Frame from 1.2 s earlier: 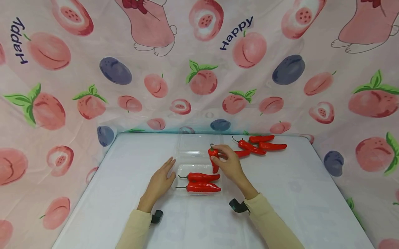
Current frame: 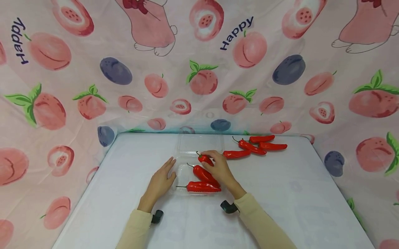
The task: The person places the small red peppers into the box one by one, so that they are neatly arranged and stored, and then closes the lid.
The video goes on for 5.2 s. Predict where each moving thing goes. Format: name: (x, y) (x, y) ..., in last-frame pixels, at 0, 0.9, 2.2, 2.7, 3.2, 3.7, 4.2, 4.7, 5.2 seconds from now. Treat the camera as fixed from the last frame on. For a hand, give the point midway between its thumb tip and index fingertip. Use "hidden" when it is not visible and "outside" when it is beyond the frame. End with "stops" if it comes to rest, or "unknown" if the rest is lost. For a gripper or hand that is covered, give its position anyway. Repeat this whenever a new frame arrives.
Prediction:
small red pepper: (208, 162) (204, 166) (203, 171) stops
right hand: (203, 158) (199, 162) (197, 170) (198, 167) (201, 161) (208, 156) (215, 153) (227, 150) (237, 147)

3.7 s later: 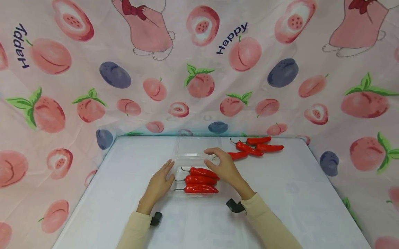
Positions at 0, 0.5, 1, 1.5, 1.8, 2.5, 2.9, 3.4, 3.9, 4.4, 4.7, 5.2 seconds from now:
right hand: (206, 157) (213, 154) (224, 151) (234, 148) (240, 147) (254, 146) (261, 144) (265, 144) (265, 146) (266, 148) stops

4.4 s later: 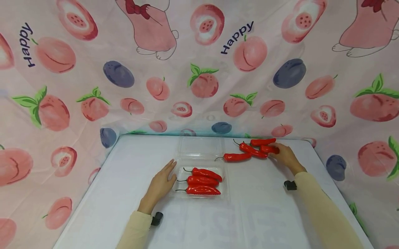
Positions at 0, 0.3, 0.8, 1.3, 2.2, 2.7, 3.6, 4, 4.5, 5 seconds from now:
small red pepper: (271, 149) (271, 150) (272, 151) (276, 151) (274, 151) (268, 152) (257, 151) (252, 150) (246, 152) (238, 153)
right hand: (270, 150) (270, 150) (272, 152) (277, 152) (274, 151) (266, 151) (256, 150) (249, 149) (244, 151) (236, 152)

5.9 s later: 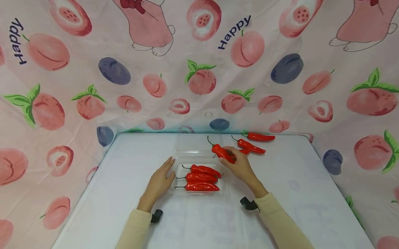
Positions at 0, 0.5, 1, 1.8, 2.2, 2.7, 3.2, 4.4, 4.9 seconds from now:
small red pepper: (223, 154) (216, 155) (210, 157) (205, 160) (204, 161) stops
right hand: (222, 154) (215, 154) (210, 156) (204, 159) (204, 160) (202, 161) (202, 162) (204, 162) (206, 160)

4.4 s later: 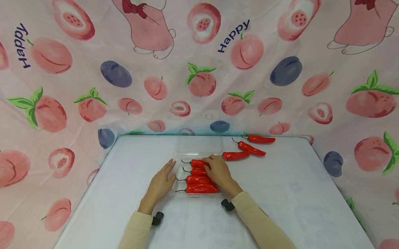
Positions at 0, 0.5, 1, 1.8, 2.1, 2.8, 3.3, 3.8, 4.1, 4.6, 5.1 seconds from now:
right hand: (205, 164) (206, 162) (212, 160) (223, 157) (226, 156) (231, 154) (232, 152) (233, 153) (233, 155) (234, 156) (234, 158)

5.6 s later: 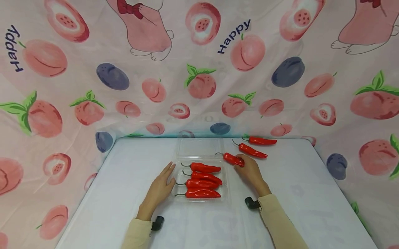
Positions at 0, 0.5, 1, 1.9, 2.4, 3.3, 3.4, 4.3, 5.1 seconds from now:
small red pepper: (235, 160) (237, 158) (240, 155) (243, 159) (240, 160) (241, 154) (241, 153) (238, 151) (228, 155)
right hand: (237, 161) (239, 159) (242, 157) (244, 157) (242, 160) (244, 153) (243, 152) (239, 150) (228, 154)

